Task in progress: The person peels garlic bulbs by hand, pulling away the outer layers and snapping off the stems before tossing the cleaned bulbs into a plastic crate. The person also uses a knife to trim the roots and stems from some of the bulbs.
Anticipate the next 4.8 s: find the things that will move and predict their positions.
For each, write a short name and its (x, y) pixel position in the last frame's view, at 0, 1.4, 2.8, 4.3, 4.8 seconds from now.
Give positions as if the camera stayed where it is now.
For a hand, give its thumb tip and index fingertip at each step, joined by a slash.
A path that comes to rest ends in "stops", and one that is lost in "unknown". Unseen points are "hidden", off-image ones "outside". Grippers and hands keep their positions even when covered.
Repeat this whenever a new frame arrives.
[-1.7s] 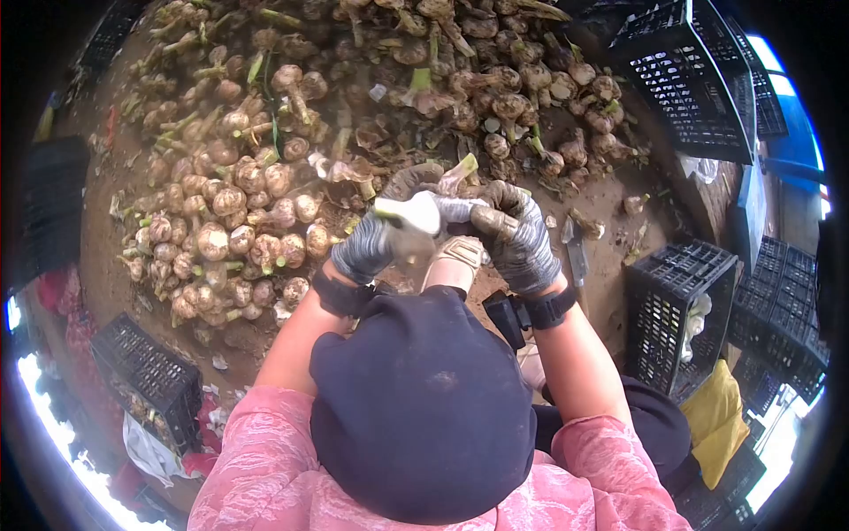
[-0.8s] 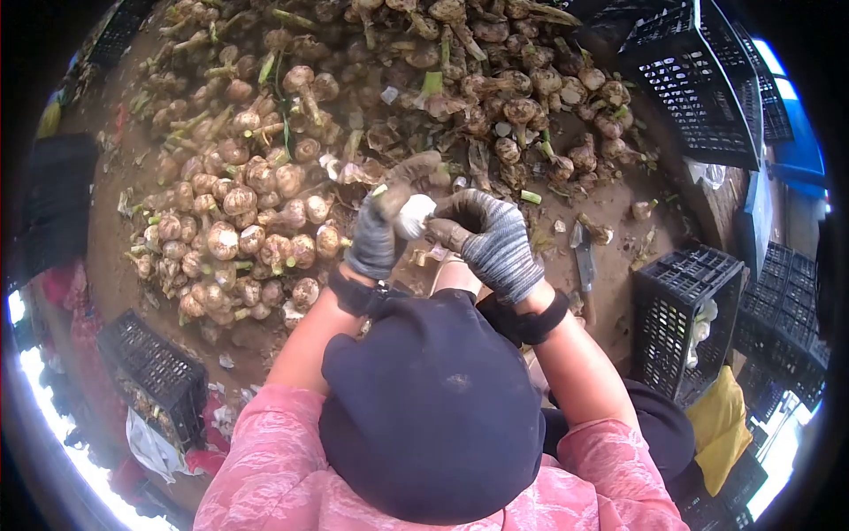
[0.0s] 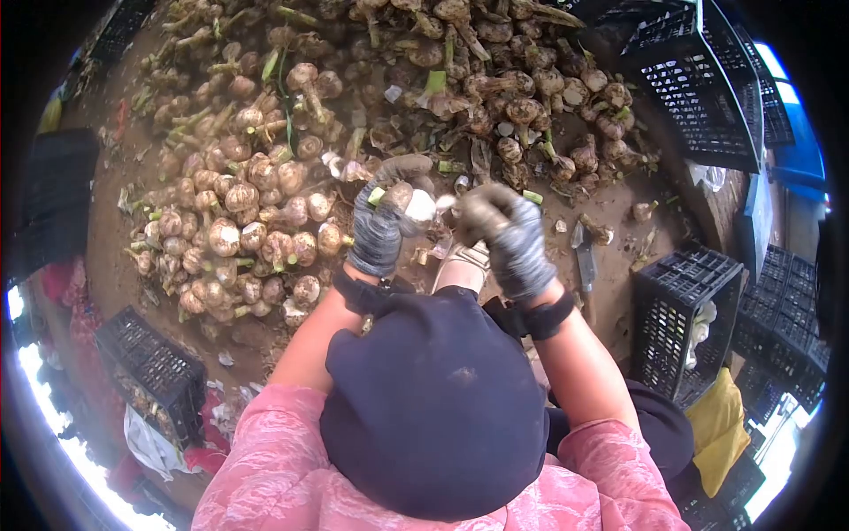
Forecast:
purple-tinged garlic bulb: (318, 207) (445, 216) (440, 225) (438, 210) (441, 206)
left hand: (409, 187)/(420, 165) (440, 244)/(447, 180) (418, 200)/(458, 194) (456, 238)/(443, 193) (455, 253)/(450, 193)
right hand: (468, 205)/(463, 208) (435, 225)/(430, 192) (485, 223)/(475, 205) (459, 233)/(461, 205) (490, 204)/(485, 189)

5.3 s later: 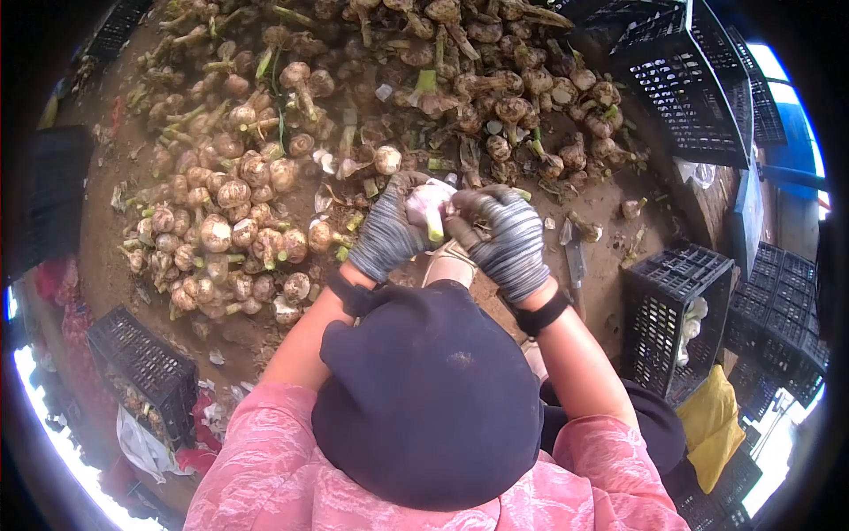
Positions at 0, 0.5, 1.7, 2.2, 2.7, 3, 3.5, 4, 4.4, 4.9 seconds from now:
purple-tinged garlic bulb: (427, 206) (443, 219) (382, 193) (628, 129) hidden hidden hidden hidden hidden hidden
garlic bulb with green stem: (320, 235) (320, 235) (320, 235) (361, 221) (409, 206) (437, 212) (419, 197) (415, 205) (417, 202) (419, 213)
left hand: (453, 234)/(432, 184) (450, 241)/(450, 189) (370, 176)/(391, 170) (344, 241)/(320, 199) (437, 236)/(403, 176) (458, 238)/(439, 179) (438, 233)/(413, 159) (412, 212)/(417, 173) (423, 206)/(424, 178) (387, 210)/(424, 190)
right hand: (455, 221)/(461, 202) (489, 196)/(494, 186) (438, 260)/(433, 248) (611, 139)/(605, 126) (449, 212)/(446, 223) (456, 182)/(445, 182) (457, 196)/(452, 177) (446, 214)/(445, 196) (453, 212)/(449, 189) (499, 187)/(495, 180)

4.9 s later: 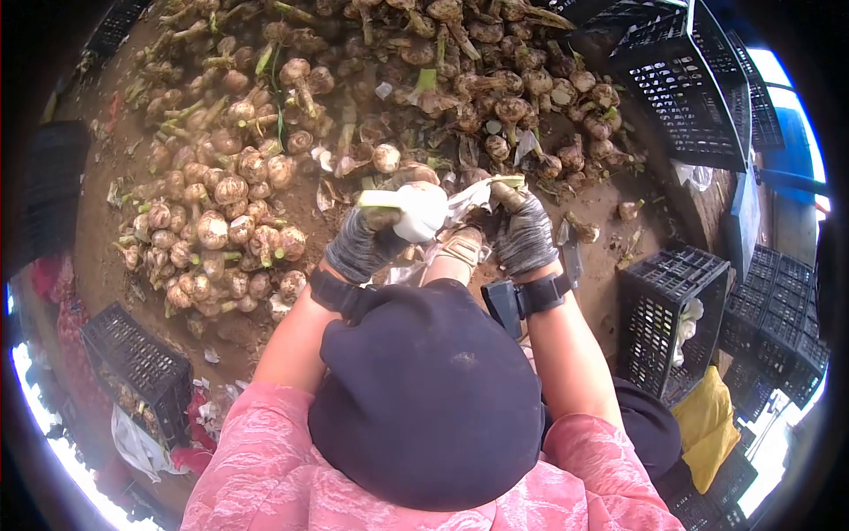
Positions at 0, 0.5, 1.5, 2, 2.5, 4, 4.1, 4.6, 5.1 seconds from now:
garlic bulb with green stem: (419, 211) (414, 196) (422, 203) (392, 198) (680, 221) hidden hidden hidden hidden
large white garlic bulb: (292, 242) (292, 242) (292, 242) (292, 242) hidden (408, 190) (409, 191) (410, 192) (415, 199)
left hand: (388, 207)/(424, 188) (414, 213)/(417, 168) (399, 214)/(419, 169) (369, 182)/(405, 171) (296, 244)/(298, 221) (411, 201)/(407, 161) (407, 198)/(407, 163) (410, 185)/(423, 176) (406, 210)/(415, 182)
right hand: (499, 186)/(495, 179) (458, 211)/(470, 189) (453, 198)/(449, 190) (467, 217)/(472, 181) (673, 223)/(677, 210) (438, 188)/(429, 182) (438, 194)/(430, 184) (445, 197)/(439, 193) (476, 195)/(463, 195)

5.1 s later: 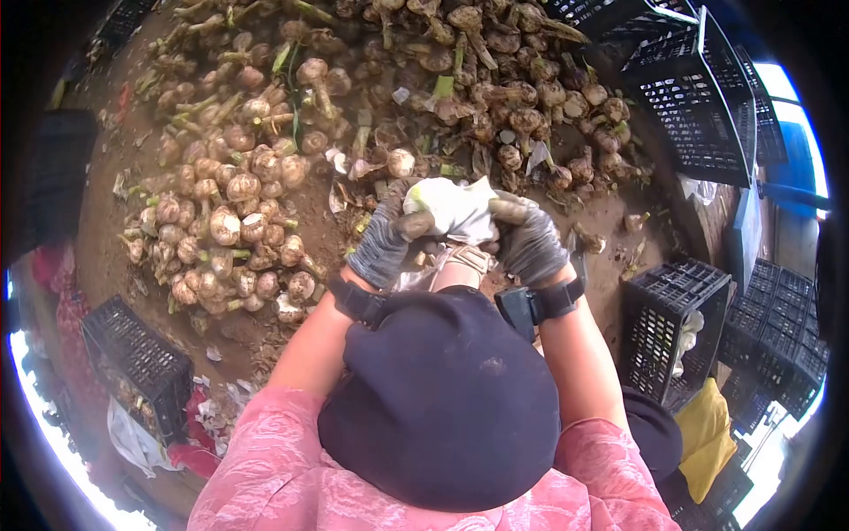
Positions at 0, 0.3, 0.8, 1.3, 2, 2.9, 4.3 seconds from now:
garlic bulb with green stem: (291, 250) (291, 250) (291, 250) (291, 250) (291, 250) (291, 250) (456, 219)
left hand: (427, 216)/(433, 188) (407, 233)/(431, 194) (455, 249)/(435, 190) (413, 191)/(441, 193) (387, 192)/(441, 183) (436, 211)/(443, 189) (476, 245)/(456, 178)
right hand: (493, 204)/(481, 203) (499, 225)/(497, 209) (475, 210)/(479, 198) (480, 217)/(464, 210) (488, 210)/(476, 201) (465, 222)/(471, 215) (481, 212)/(489, 204)

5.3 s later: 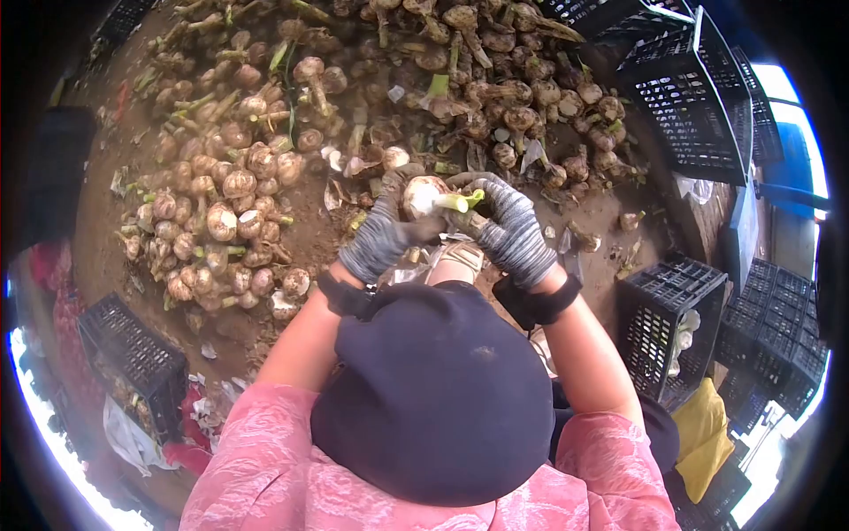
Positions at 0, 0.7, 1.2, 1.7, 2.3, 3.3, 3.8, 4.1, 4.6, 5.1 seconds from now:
garlic bulb with green stem: (424, 198) (431, 216) (413, 205) (420, 212) (450, 188) (422, 202) (403, 210) (486, 225) (738, 341) hidden
left hand: (422, 204)/(441, 185) (423, 232)/(437, 204) (398, 220)/(419, 189) (430, 228)/(427, 181) (420, 188)/(438, 180) (415, 188)/(432, 183) (391, 180)/(416, 179) (398, 196)/(400, 183) (302, 174)/(302, 149) (443, 201)/(442, 163)
right hand: (454, 217)/(454, 192) (491, 194)/(482, 187) (478, 247)/(473, 219) (458, 202)/(463, 195) (462, 213)/(465, 202) (445, 218)/(450, 206) (436, 250)/(452, 190) (493, 236)/(494, 203) (723, 332)/(732, 327) (645, 220)/(646, 211)

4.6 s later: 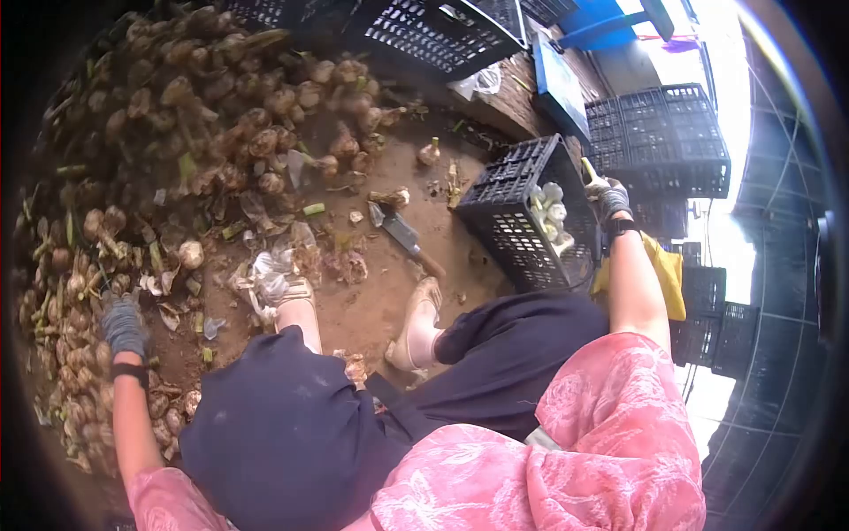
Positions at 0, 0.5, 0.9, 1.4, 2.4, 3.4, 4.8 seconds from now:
large garlic bulb with thick stem: hidden (216, 279) (218, 297) (223, 301) (211, 297) (203, 304) (198, 314)
left hand: (136, 319)/(124, 298) (216, 280)/(203, 246) (238, 300)/(207, 279) (252, 312)/(211, 275) (202, 297)/(206, 268) (180, 308)/(197, 273) (179, 320)/(210, 277)
right hand: (584, 187)/(590, 176) (403, 157)/(407, 146) (207, 288)/(212, 260) (231, 284)/(222, 261) (241, 290)/(232, 271) (230, 294)/(222, 289) (232, 266)/(218, 252)

